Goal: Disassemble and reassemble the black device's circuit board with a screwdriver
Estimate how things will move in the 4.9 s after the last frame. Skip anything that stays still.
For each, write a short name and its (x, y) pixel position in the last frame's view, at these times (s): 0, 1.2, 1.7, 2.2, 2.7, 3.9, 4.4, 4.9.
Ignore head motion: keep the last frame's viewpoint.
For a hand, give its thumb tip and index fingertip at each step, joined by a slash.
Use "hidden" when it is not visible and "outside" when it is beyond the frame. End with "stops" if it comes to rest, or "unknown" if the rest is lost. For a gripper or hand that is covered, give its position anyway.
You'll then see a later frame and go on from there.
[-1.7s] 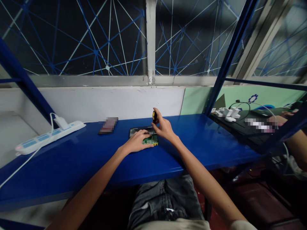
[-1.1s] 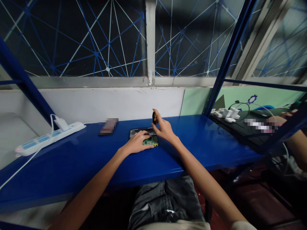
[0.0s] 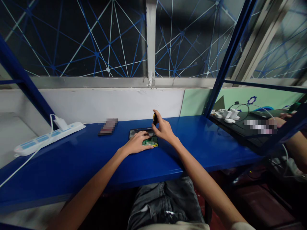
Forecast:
black and yellow screwdriver: (155, 123) (156, 123) (155, 123) (156, 122) (156, 122) (163, 122) (163, 121) (161, 120)
left hand: (154, 147)/(153, 138) (154, 147)/(153, 137) (154, 147)/(153, 138) (154, 147)/(153, 138) (154, 147)/(153, 137) (154, 147)/(153, 137) (153, 147)/(153, 137) (152, 140)/(152, 136)
right hand: (154, 126)/(154, 111) (154, 125)/(154, 110) (154, 125)/(154, 110) (154, 125)/(155, 110) (154, 125)/(154, 111) (161, 122)/(161, 109) (160, 123)/(161, 110) (159, 119)/(165, 108)

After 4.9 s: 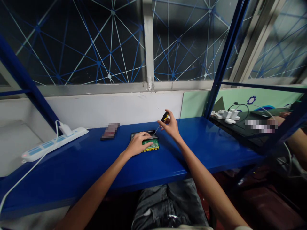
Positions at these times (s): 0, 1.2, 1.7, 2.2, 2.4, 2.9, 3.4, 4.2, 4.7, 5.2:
black and yellow screwdriver: (162, 123) (157, 123) (156, 124) (156, 124) (156, 124) (143, 122) (137, 126) stops
left hand: (153, 142)/(154, 139) (150, 138)/(151, 141) (149, 139)/(149, 141) (149, 140)/(150, 141) (149, 138)/(150, 139) (142, 136)/(143, 136) (138, 139)/(140, 138) (139, 139)/(142, 138) (139, 139)/(141, 139) (138, 139)/(141, 141)
right hand: (159, 122)/(165, 111) (154, 124)/(159, 111) (153, 125)/(159, 111) (152, 126)/(157, 112) (152, 126)/(157, 112) (141, 126)/(143, 110) (135, 130)/(134, 115) (137, 131)/(134, 116) stops

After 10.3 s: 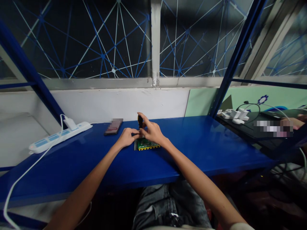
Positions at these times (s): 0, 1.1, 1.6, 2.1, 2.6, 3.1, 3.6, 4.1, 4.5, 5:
black and yellow screwdriver: (141, 125) (162, 116) (169, 129) (170, 129) (168, 131) stops
green circuit board on metal base: (148, 144) (148, 144) (148, 144) (148, 144) (151, 142) (151, 137) (147, 133) stops
left hand: (141, 135)/(144, 136) (143, 137)/(144, 137) (142, 137)/(143, 139) (143, 135)/(144, 137) (143, 135)/(146, 136) (141, 131)/(142, 129) (136, 128)/(136, 125) (135, 129)/(136, 126) stops
right hand: (142, 130)/(139, 113) (159, 117)/(168, 104) (169, 131)/(168, 121) (168, 128)/(169, 123) (160, 136)/(161, 137) (160, 131)/(161, 132) (158, 127)/(158, 126) stops

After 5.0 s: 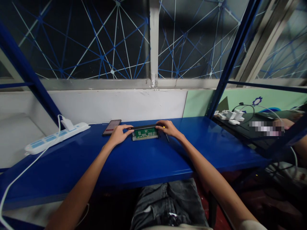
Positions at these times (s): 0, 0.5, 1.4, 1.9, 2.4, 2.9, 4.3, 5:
black device cover: (144, 127) (144, 127) (144, 127) (144, 127) (144, 127) (144, 127) (144, 129) (144, 133)
left hand: (133, 130)/(134, 128) (133, 129)/(134, 127) (133, 129)/(134, 127) (133, 130)/(134, 128) (133, 129)/(133, 127) (132, 128)/(134, 126) (133, 132)/(134, 129) (134, 139)/(136, 132)
right hand: (156, 127)/(156, 126) (156, 127)/(155, 126) (156, 127)/(155, 126) (155, 128)/(155, 127) (155, 128)/(156, 128) (156, 128)/(155, 127) (156, 129)/(156, 129) (156, 137)/(156, 132)

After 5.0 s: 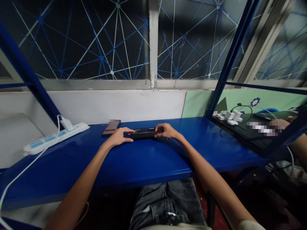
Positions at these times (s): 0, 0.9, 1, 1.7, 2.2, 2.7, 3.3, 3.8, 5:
left hand: (133, 139)/(136, 133) (133, 141)/(135, 134) (133, 141)/(134, 133) (135, 143)/(136, 131) (134, 142)/(136, 132) (135, 142)/(136, 130) (130, 146)/(134, 136) stops
right hand: (155, 137)/(155, 132) (156, 139)/(154, 133) (155, 139)/(154, 129) (152, 143)/(151, 130) (152, 142)/(153, 132) (152, 142)/(152, 133) (153, 143)/(152, 134) (153, 144)/(151, 134) (154, 142)/(154, 132)

